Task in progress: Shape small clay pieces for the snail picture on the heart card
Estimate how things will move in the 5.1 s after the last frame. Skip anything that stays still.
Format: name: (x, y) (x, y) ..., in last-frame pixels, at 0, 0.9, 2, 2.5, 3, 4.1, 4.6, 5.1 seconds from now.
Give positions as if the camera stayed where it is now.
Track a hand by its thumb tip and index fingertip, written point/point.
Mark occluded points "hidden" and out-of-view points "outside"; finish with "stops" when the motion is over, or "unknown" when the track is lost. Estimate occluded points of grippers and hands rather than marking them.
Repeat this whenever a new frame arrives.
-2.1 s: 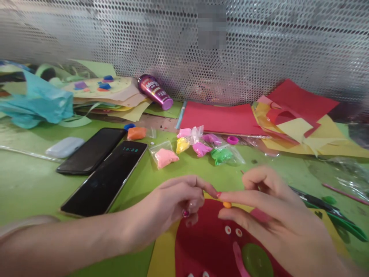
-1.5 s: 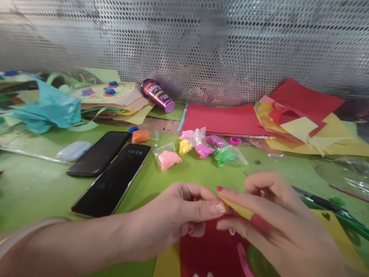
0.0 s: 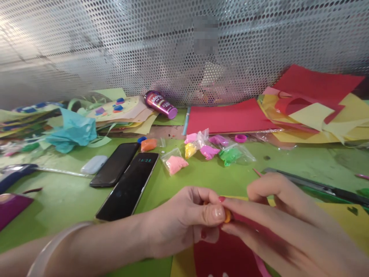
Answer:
small orange clay piece: (227, 215) (228, 217) (222, 210) (221, 208) (217, 215) (232, 219) (231, 225) (229, 209)
thin pink sculpting stick: (257, 173) (258, 173) (261, 176) (255, 171) hidden (278, 184) stops
left hand: (232, 213)/(223, 214) (233, 214)/(226, 212) (228, 205)/(219, 205) (226, 207)/(220, 205) (222, 215)/(216, 209) (230, 216)/(232, 202) (231, 220)/(236, 212) (229, 210)/(232, 198)
right hand: (236, 220)/(218, 201) (237, 224)/(220, 199) (235, 229)/(218, 190) (249, 204)/(232, 185) (253, 172)/(256, 177) (222, 215)/(225, 221) (222, 230)/(224, 223) (219, 205)/(220, 214)

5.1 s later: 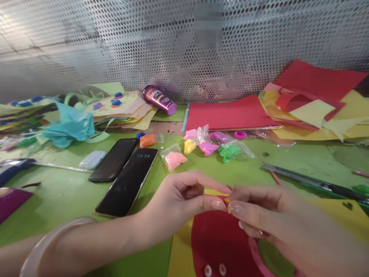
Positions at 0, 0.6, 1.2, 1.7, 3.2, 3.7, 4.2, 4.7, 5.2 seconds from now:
small orange clay piece: (227, 203) (228, 204) (226, 214) (226, 211) (225, 211) (226, 210) (224, 206) (226, 207) (226, 199)
left hand: (227, 205)/(230, 193) (226, 205)/(229, 196) (227, 209)/(229, 203) (226, 207)/(229, 203) (224, 202)/(223, 189) (226, 207)/(227, 198) (223, 201)/(219, 196) (226, 204)/(220, 199) (224, 194)/(218, 194)
right hand: (217, 199)/(218, 209) (222, 205)/(221, 214) (217, 207)/(220, 212) (218, 209)/(216, 211) (226, 206)/(216, 209) (221, 201)/(220, 213) (224, 205)/(216, 211) (228, 216)/(230, 222) (249, 209)/(240, 217)

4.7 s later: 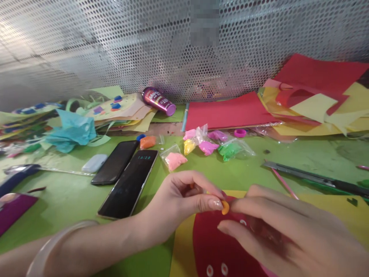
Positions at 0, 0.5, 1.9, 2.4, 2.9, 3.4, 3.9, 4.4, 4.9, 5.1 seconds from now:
small orange clay piece: (225, 207) (225, 198) (226, 199) (226, 199) (226, 200) (226, 200) (226, 199) (232, 196) (228, 199) (226, 199)
spare lump of orange clay: hidden (192, 186) hidden hidden hidden hidden hidden hidden (194, 194) (193, 194)
left hand: (225, 203)/(219, 199) (222, 194)/(217, 194) (227, 199)/(223, 200) (226, 197)/(223, 203) (226, 199)/(224, 200) (226, 199)/(224, 200) (222, 189)/(216, 202) (212, 183)/(226, 193) (228, 203)/(226, 198) (227, 201)/(225, 200)
right hand: (228, 216)/(230, 221) (248, 208)/(240, 216) (251, 211)/(230, 206) (267, 202)/(234, 208) (270, 201)/(237, 205) (267, 197)/(236, 209) (271, 202)/(233, 202) (279, 223)/(242, 195) (265, 239)/(238, 203) (260, 220)/(229, 198)

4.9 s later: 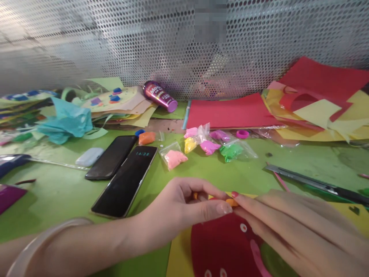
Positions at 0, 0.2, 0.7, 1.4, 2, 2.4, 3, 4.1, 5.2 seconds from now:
small orange clay piece: (231, 202) (230, 203) (232, 206) (231, 208) (232, 213) (233, 213) (235, 217) (233, 222) hidden
left hand: (232, 207)/(229, 201) (231, 206)/(228, 204) (230, 199)/(227, 215) (230, 200)/(230, 209) (234, 206)/(230, 210) (234, 209)/(230, 211) (238, 215)/(229, 214) (236, 215)/(226, 213) (240, 215)/(231, 216)
right hand: (268, 246)/(242, 207) (266, 228)/(232, 202) (244, 211)/(233, 207) (254, 204)/(235, 213) (255, 213)/(230, 210) (253, 209)/(229, 209) (242, 222)/(233, 217) (253, 220)/(230, 223) (237, 214)/(227, 212)

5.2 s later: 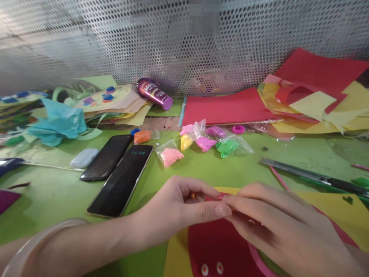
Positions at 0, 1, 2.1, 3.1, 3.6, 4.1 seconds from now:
small orange clay piece: hidden hidden (228, 200) (228, 214) (227, 214) (227, 217)
left hand: (234, 210)/(225, 210) (233, 215)/(218, 213) (225, 197)/(222, 199) (229, 213)/(223, 212) (227, 217)/(231, 212) (232, 216)/(230, 211)
right hand: (230, 209)/(222, 207) (227, 207)/(215, 203) (230, 198)/(223, 200) (229, 214)/(219, 209) (229, 218)/(220, 209) (228, 219)/(220, 216)

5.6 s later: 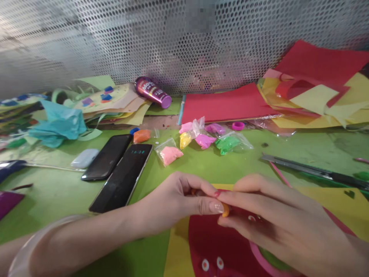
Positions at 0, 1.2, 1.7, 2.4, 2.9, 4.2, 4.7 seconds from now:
small orange clay piece: (225, 209) (225, 212) (224, 204) stops
left hand: (232, 209)/(226, 207) (234, 214)/(226, 207) (228, 207)/(223, 198) (226, 202)/(224, 196) (226, 203)/(224, 199) (229, 206)/(223, 198) (228, 203)/(222, 200)
right hand: (228, 212)/(219, 205) (230, 212)/(220, 208) (235, 209)/(218, 201) (236, 208)/(216, 196) (236, 206)/(217, 202) (237, 207)/(217, 199) (230, 207)/(219, 200)

